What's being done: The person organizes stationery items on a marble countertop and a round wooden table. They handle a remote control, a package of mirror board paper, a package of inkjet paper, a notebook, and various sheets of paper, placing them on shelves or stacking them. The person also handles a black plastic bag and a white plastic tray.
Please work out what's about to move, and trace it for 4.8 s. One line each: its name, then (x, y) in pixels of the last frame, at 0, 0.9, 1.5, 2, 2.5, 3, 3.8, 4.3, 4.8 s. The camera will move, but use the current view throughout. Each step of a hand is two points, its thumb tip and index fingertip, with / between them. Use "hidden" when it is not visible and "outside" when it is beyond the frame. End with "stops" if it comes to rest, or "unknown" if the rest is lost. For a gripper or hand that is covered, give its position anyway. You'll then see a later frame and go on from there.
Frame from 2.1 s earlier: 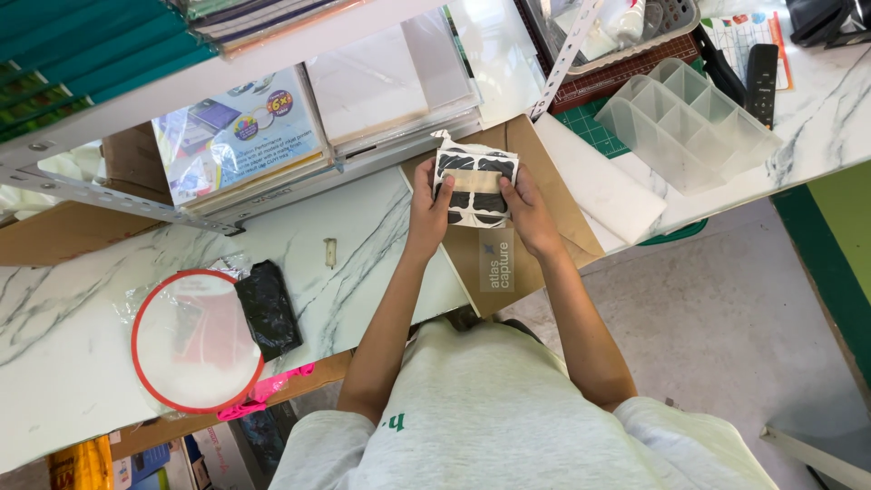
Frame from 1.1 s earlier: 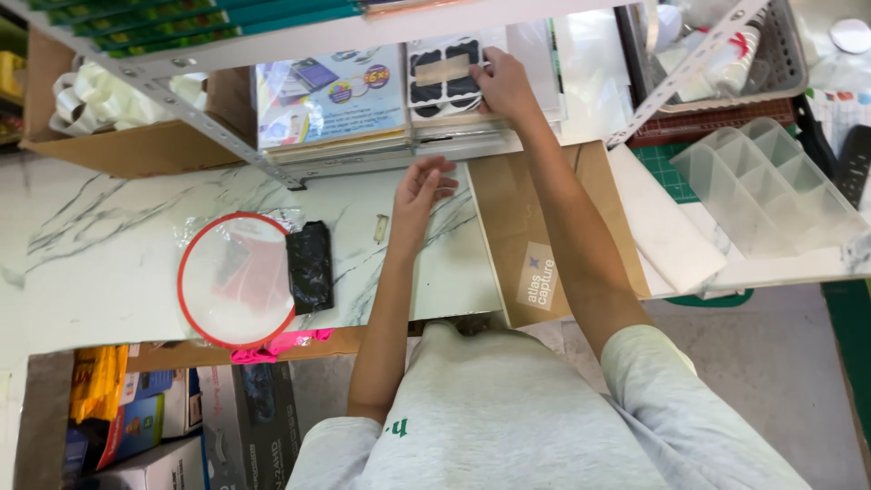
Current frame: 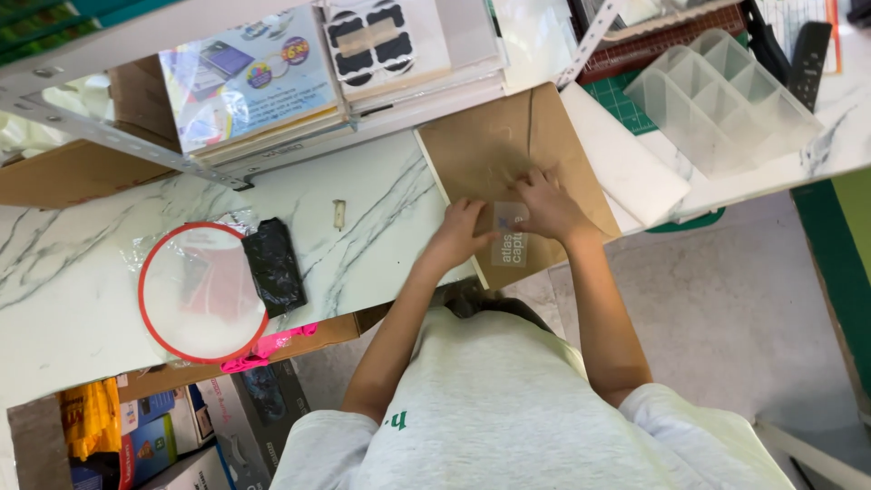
brown envelope: (514, 177) (525, 188) (518, 177) (507, 185) (447, 187) (413, 195) (404, 203) (404, 203) (414, 196)
cream paper sheets: (433, 166) (433, 166) (433, 166) (563, 149) (504, 194) (566, 186) (522, 188) (502, 197) (545, 205)
clear atlas capture label: (510, 234) (577, 340) hidden hidden hidden hidden hidden hidden hidden
left hand: (494, 232)/(483, 204) (520, 273)/(521, 233) (520, 280)/(522, 216) (498, 219)/(485, 196) (478, 220)/(472, 187) (455, 222)/(445, 191) (456, 196)/(468, 186) (430, 206)/(442, 213) (419, 214)/(375, 199)
right hand: (515, 231)/(512, 187) (577, 295)/(587, 258) (562, 177)/(589, 165) (551, 191)/(557, 181) (520, 197)/(518, 176) (642, 182)/(634, 156) (596, 175)/(569, 172) (590, 182)/(560, 186) (600, 206)/(596, 168)

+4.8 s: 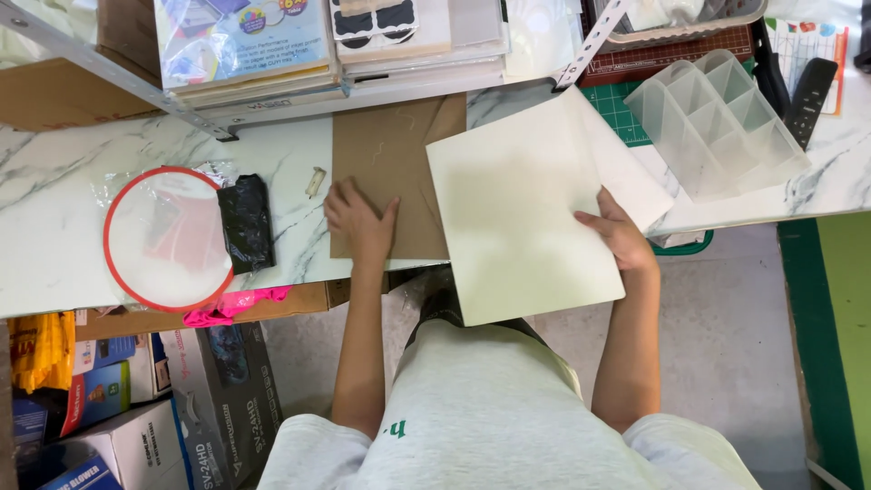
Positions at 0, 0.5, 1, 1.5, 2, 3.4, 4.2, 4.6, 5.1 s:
brown envelope: (391, 177) (392, 197) (448, 294) (537, 98) (464, 110) hidden hidden hidden hidden
cream paper sheets: (524, 207) (509, 197) (454, 193) (479, 166) (437, 177) outside outside stops
folded black plastic bag: (246, 225) (246, 225) (246, 225) (246, 225) (246, 225) (246, 225) (246, 225) (265, 199) (279, 209)
left hand: (397, 198)/(355, 176) (380, 220)/(366, 198) (409, 230)/(394, 202) (406, 224)/(393, 198) (377, 213)/(368, 206) (213, 72)/(212, 52) (202, 135)/(196, 124) (271, 215)/(241, 204) (272, 206)/(269, 201)
right hand: (576, 215)/(579, 177) (561, 201)/(566, 173) (503, 205)/(522, 180) (535, 192)/(546, 159) (491, 182)/(495, 167) (326, 7)/outside (276, 168)/(267, 156) (282, 198)/(292, 181) (278, 204)/(282, 183)

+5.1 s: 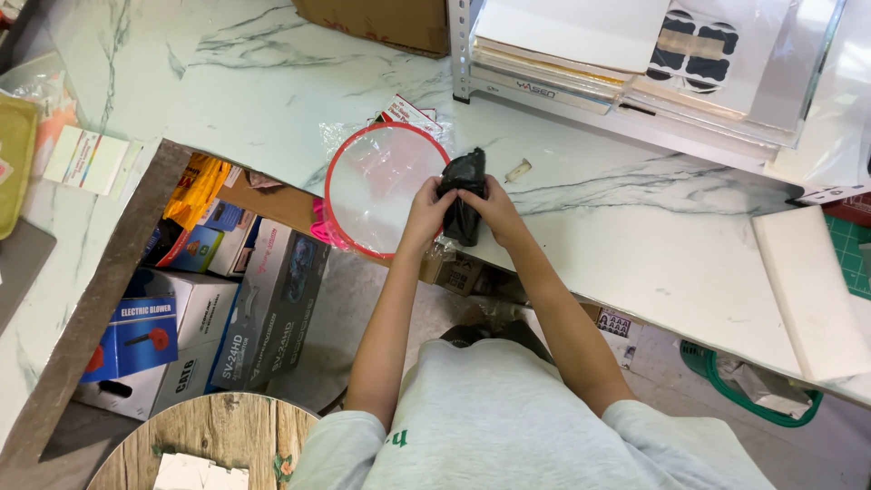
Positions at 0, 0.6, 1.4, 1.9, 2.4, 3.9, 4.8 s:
folded black plastic bag: (463, 196) (502, 211) (510, 242) (501, 224) (516, 233) hidden hidden
stack of white die-cut cardboard: (201, 475) (201, 475) (201, 475) (201, 475) (201, 475) (201, 475) outside
left hand: (455, 190)/(453, 184) (473, 185)/(464, 181) (521, 252)/(501, 223) (526, 259)/(486, 219) (458, 274)/(452, 260) outside outside
right hand: (462, 191)/(470, 174) (510, 199)/(497, 190) (508, 210)/(499, 193) (508, 233)/(503, 202) (484, 249)/(475, 225) outside outside

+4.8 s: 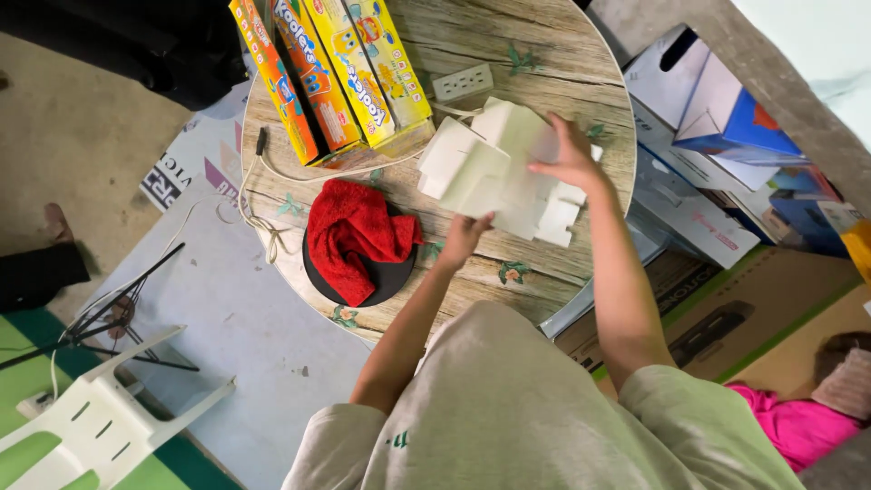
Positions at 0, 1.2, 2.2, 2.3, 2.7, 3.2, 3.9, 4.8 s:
stack of white die-cut cardboard: (506, 170) (511, 196) (483, 190) (492, 187) (503, 201) (533, 198) outside outside
left hand: (492, 214)/(493, 214) (518, 253)/(518, 248) (459, 221)/(449, 209) (456, 219)/(445, 206) (465, 212)/(455, 195) (492, 215)/(486, 201) outside outside
right hand: (531, 168)/(548, 120) (575, 209)/(603, 180) (523, 191)/(544, 162) (531, 189)/(551, 162) (537, 197)/(552, 184) (583, 221)/(589, 210) outside outside

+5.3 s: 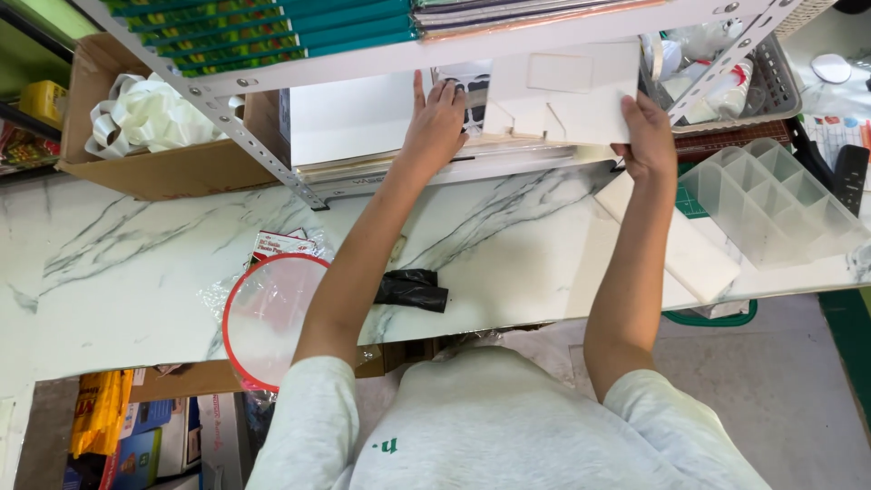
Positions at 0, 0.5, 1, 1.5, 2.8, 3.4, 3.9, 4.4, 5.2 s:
pack of black label stickers: (470, 95) (485, 96) (485, 96) (399, 74) (527, 154) (599, 97) (616, 89) (598, 95) (604, 103)
stack of white die-cut cardboard: (561, 93) (579, 104) (591, 103) (545, 92) (499, 106) stops
left hand: (461, 129)/(459, 92) (486, 129)/(478, 72) (494, 87)/(489, 52) (377, 31)/(382, 28) (510, 144)/(503, 134) (541, 157)/(537, 129) (542, 167)/(551, 160) (545, 172)/(553, 166) (529, 186)/(536, 185)
right hand: (624, 95)/(610, 90) (646, 119)/(629, 118) (655, 127)/(637, 129) (609, 103)/(596, 97) (542, 160)/(557, 141) (603, 107)/(614, 104) (612, 98)/(648, 108) (593, 109)/(589, 114) (586, 138)/(618, 123)

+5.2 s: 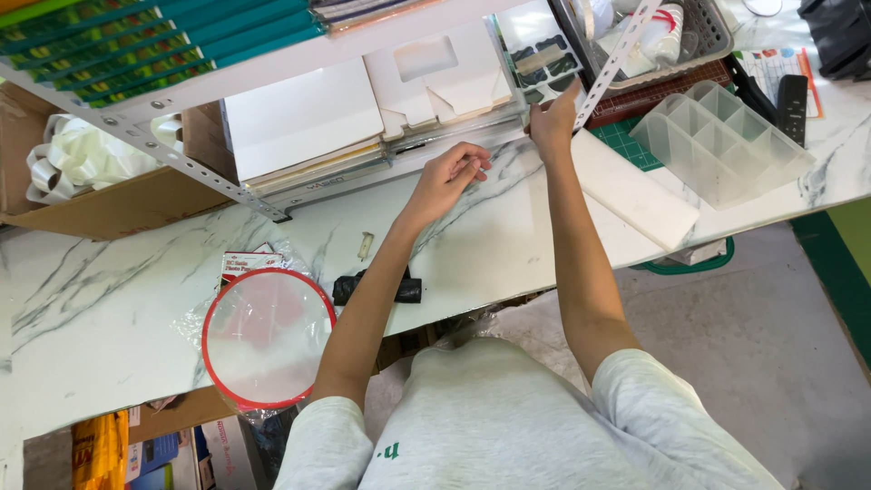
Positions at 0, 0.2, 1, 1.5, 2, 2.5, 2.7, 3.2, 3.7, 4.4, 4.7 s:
folded black plastic bag: (378, 289) (378, 289) (378, 289) (378, 289) (378, 289) (378, 289) (378, 289) (393, 289) (386, 294) (404, 287) (404, 287)
red-rimmed hoop in clear wrap: (268, 338) (268, 338) (268, 338) (268, 338) (268, 338) (268, 338) (268, 338) (268, 338) (268, 338) (288, 345) (226, 358)
white foam sheet: (634, 191) (634, 191) (615, 196) (641, 216) (651, 219) (594, 264) (553, 256) (427, 233) (383, 255) (395, 252) (395, 252)
left hand: (479, 162)/(487, 159) (477, 169)/(485, 165) (501, 227)/(507, 224) (565, 224)/(574, 200) (594, 262)/(610, 255) (534, 233)/(541, 230) (473, 229)/(478, 226) (370, 266)/(372, 251) (339, 289)/(336, 271) (246, 394)/(224, 397) (182, 416)/(176, 410)
right hand: (534, 104)/(564, 83) (533, 115)/(539, 95) (615, 246)/(661, 199) (628, 251)/(666, 234) (636, 255)/(674, 239) (593, 277)/(609, 251) (564, 280)/(569, 250) (447, 262)/(449, 218) (392, 277)/(380, 242) (305, 327)/(293, 284) (246, 317)/(243, 279)

